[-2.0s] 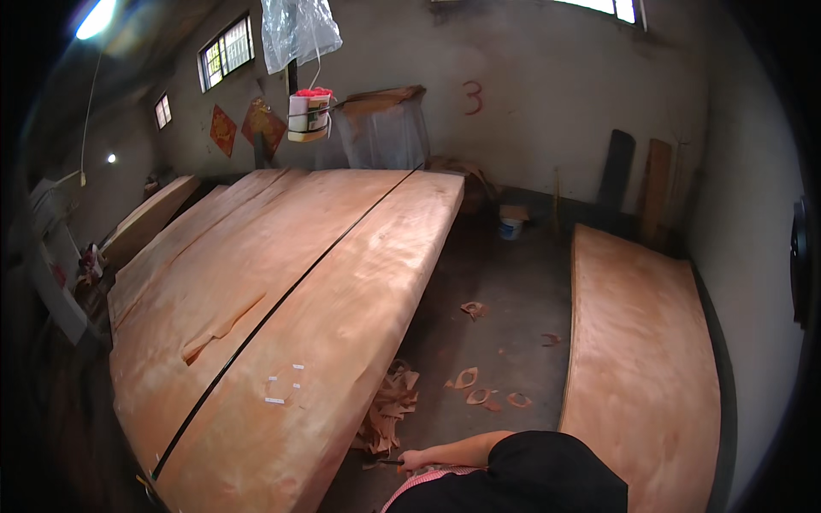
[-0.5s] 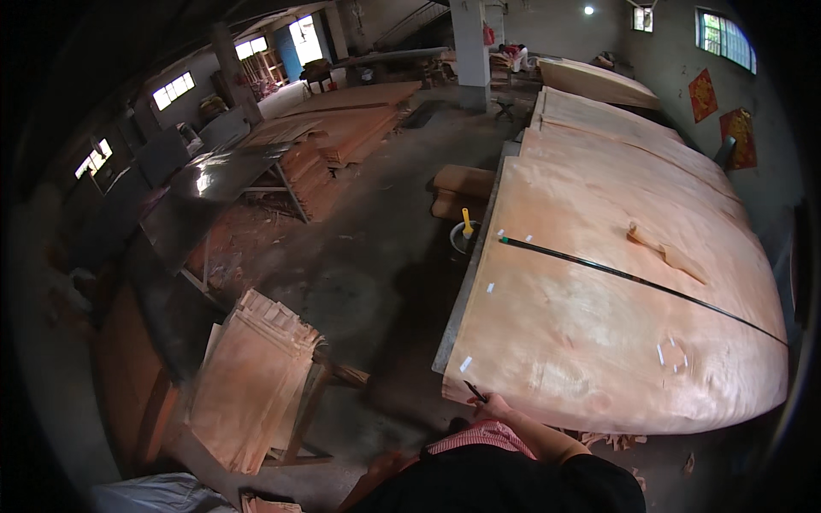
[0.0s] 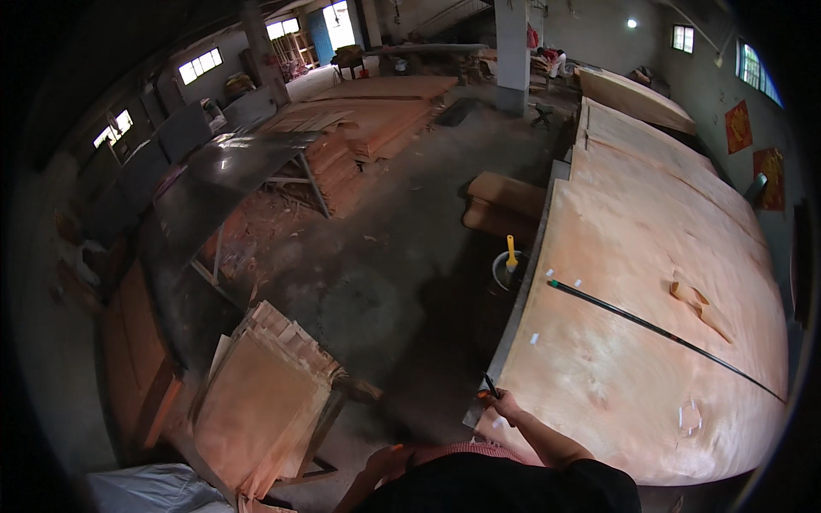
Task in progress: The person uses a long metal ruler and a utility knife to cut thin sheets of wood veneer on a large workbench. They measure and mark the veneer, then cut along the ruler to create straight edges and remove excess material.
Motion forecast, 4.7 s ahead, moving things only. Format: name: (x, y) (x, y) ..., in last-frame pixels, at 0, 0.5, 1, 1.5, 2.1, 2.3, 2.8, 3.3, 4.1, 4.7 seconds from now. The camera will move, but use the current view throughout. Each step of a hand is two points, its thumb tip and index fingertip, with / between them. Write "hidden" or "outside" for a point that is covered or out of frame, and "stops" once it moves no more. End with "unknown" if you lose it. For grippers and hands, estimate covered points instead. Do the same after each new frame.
long black rod with green end cap: (682, 342) (682, 342) (682, 342) (682, 342) (682, 342) (682, 342) (682, 342) (682, 342) (682, 342) (660, 291)
small dark utility knife: (491, 386) (466, 347) (433, 297) (408, 258) (343, 227) (325, 226) (335, 238) (345, 249) (417, 316) (564, 297)
left hand: (405, 458)/(411, 448) (349, 375)/(349, 370) (345, 352)/(349, 353) (324, 308)/(326, 315) (281, 257)/(283, 261) (277, 255)/(280, 260) (285, 252)/(289, 257) (286, 260)/(289, 265) (355, 257)/(358, 259) (469, 243)/(472, 247)
right hand: (487, 397)/(481, 395) (457, 356)/(459, 360) (454, 324)/(459, 327) (405, 264)/(404, 267) (341, 232)/(343, 235) (323, 230)/(325, 232) (348, 249)/(357, 252) (340, 254)/(346, 256) (409, 317)/(409, 315) (557, 294)/(563, 299)

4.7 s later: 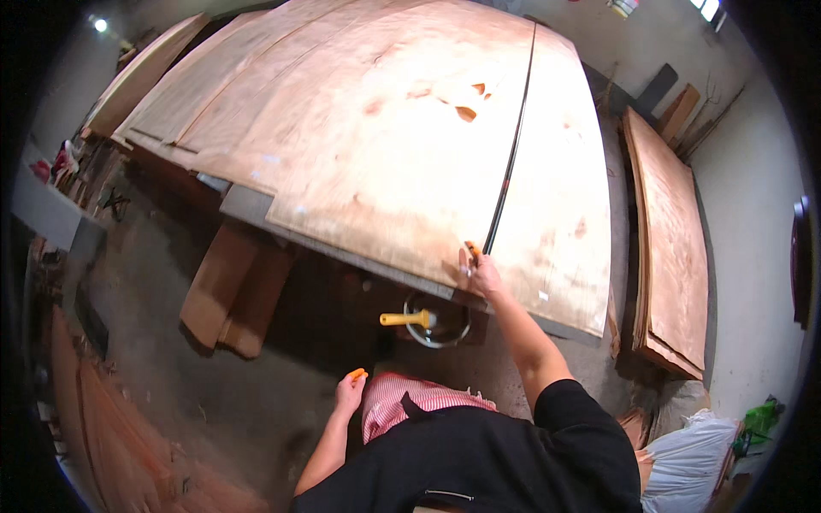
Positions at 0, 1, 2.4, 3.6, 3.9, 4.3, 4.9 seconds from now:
long black rod with green end cap: (517, 139) (476, 132) (278, 104) (389, 141) (461, 147) (494, 134) (514, 277)
small dark utility knife: (472, 254) (451, 316) (399, 295) (489, 226) (519, 267) (505, 280) (515, 253)
large veneer sheet with taped oval patch: (462, 141) (462, 141) (418, 119) (452, 160) (489, 167) (493, 159) (522, 135)
veneer offcut with cut-out holes: (455, 100) (455, 100) (323, 65) stops
left hand: (362, 376)/(361, 371) (379, 294)/(384, 310) (247, 285)/(246, 300) (377, 342)/(374, 343) (394, 318)/(392, 319) (412, 301)/(409, 304) (456, 333)/(453, 324)
right hand: (470, 263)/(471, 255) (448, 328)/(443, 322) (395, 304)/(390, 301) (482, 234)/(474, 236) (511, 271)/(504, 270) (501, 289)/(493, 288) (496, 262)/(495, 271)

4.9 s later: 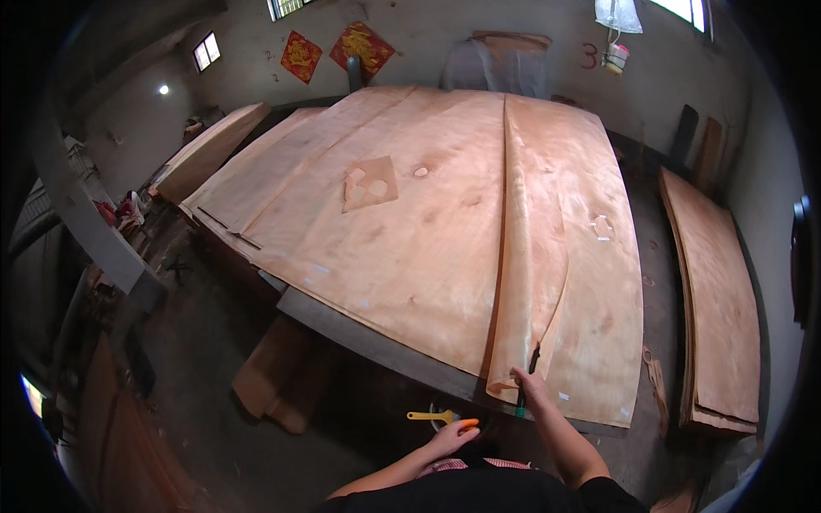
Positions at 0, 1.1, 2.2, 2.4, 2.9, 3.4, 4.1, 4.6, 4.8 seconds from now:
long black rod with green end cap: (521, 385) (708, 428) (764, 417) hidden hidden hidden (763, 419) hidden hidden
small dark utility knife: (534, 359) (720, 397) (771, 396) hidden hidden hidden (766, 402) hidden hidden
large veneer sheet with taped oval patch: (552, 237) (687, 284) (754, 309) (763, 324) (768, 321) (769, 322) (764, 322) (753, 336) (751, 335)
left hand: (475, 431)/(475, 423) (618, 413)/(616, 428) (689, 400)/(687, 401) (698, 408)/(695, 408) (722, 392)/(721, 392) (729, 391)/(729, 395) (725, 398)/(722, 400) (708, 427)/(705, 429) (708, 425)/(705, 426)
right hand: (515, 369)/(515, 377) (710, 404)/(709, 411) (766, 400)/(766, 403) unknown

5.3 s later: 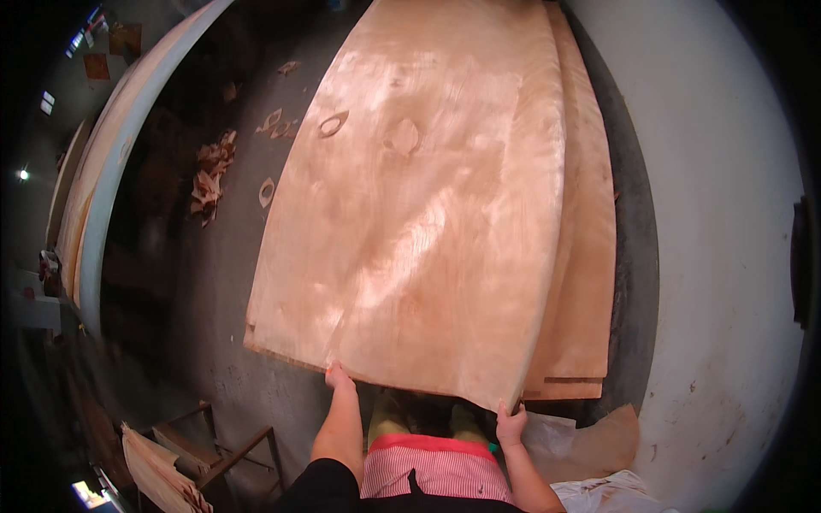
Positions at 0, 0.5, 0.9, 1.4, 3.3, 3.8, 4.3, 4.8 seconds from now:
long black rod with green end cap: hidden (538, 383) (521, 404) (515, 402) (610, 303) (595, 278) (506, 215) (497, 267)
small dark utility knife: hidden (550, 346) (534, 367) (528, 366) hidden hidden hidden hidden
large veneer sheet with taped oval patch: (423, 173) (401, 198) (388, 204) (393, 218) (492, 201) (484, 178) (463, 138) (463, 138)
left hand: (337, 360)/(336, 359) (332, 323)/(334, 324) (316, 335)/(319, 338) (320, 337)/(322, 340) (436, 361)/(428, 334) (448, 361)/(442, 348) unknown
right hand: (503, 402)/(507, 399) (531, 348)/(543, 346) (520, 370)/(536, 366) (515, 374)/(531, 363) (565, 453)/(567, 459) (546, 459)/(550, 465) (466, 453)/(464, 457) (430, 451)/(432, 455)

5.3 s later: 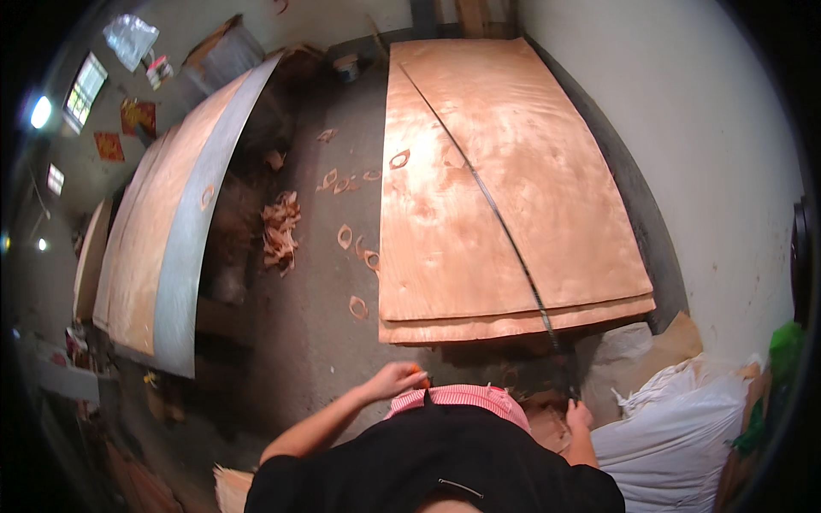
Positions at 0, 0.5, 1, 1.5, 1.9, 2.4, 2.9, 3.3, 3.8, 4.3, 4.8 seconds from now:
long black rod with green end cap: (496, 212) (569, 230) (599, 230) (602, 233) (561, 220) (472, 202) (348, 196) (324, 187) (275, 171) (235, 195) (219, 183)
small dark utility knife: hidden hidden hidden hidden hidden hidden (409, 305) (326, 258) (292, 252) (239, 251) (225, 248)
large veneer sheet with knot hole and tape tabs: (160, 212) (160, 212) (160, 212) (160, 212) (160, 212) (160, 212) (160, 212) (160, 212) (160, 212) (160, 212) (109, 271)
left hand: (423, 375)/(423, 384) (403, 366)/(407, 375) (410, 396)/(416, 403) (411, 400)/(417, 405) (405, 385)/(409, 390) (373, 380)/(378, 387) (305, 371)/(313, 375) (257, 369)/(265, 375) (223, 336)/(230, 338) (171, 329)/(168, 331) (163, 345)/(154, 350)
right hand: (572, 400)/(577, 405) (593, 408)/(594, 417) (608, 376)/(609, 384) (599, 378)/(597, 387) (567, 384)/(570, 390) (510, 364)/(514, 372) (400, 311)/(406, 322) (319, 264)/(322, 276) (286, 256)/(291, 265) (237, 256)/(242, 265) (224, 254)/(228, 262)

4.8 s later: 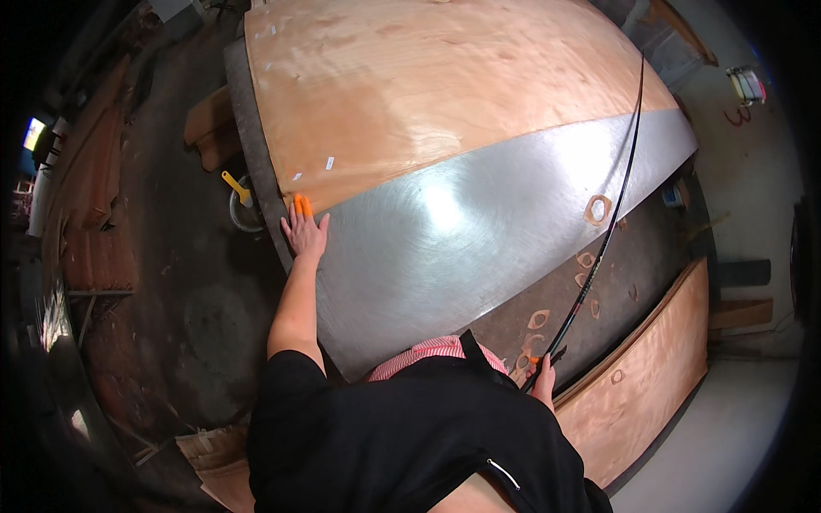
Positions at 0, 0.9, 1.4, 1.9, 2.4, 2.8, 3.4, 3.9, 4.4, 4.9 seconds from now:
long black rod with green end cap: (612, 224) (602, 247) (601, 241) (584, 239) (493, 140) (493, 117) stops
small dark utility knife: (557, 355) (552, 356) (550, 352) (549, 330) (500, 335) (495, 333) (491, 339) (506, 339) (543, 360) (568, 375)
large veneer sheet with knot hole and tape tabs: (443, 71) (462, 71) (464, 101) (469, 127) (489, 108) (467, 111) (444, 85) (457, 68) stops
left hand: (322, 215)/(299, 198) (273, 133)/(282, 129) (352, 295)/(358, 299) (407, 332)/(393, 343) (373, 248)/(362, 237) (448, 325)/(454, 299) (393, 253)/(382, 248) (442, 280)/(445, 257) (527, 283)/(532, 265) (582, 242)/(581, 220)
right hand: (548, 353)/(538, 359) (543, 353)/(533, 361) (543, 351)/(531, 358) (541, 329)/(524, 327) (497, 339)/(494, 334) (494, 341)/(493, 338) (490, 347)/(488, 346) (502, 350)/(506, 344) (539, 366)/(537, 364) (566, 376)/(561, 376)

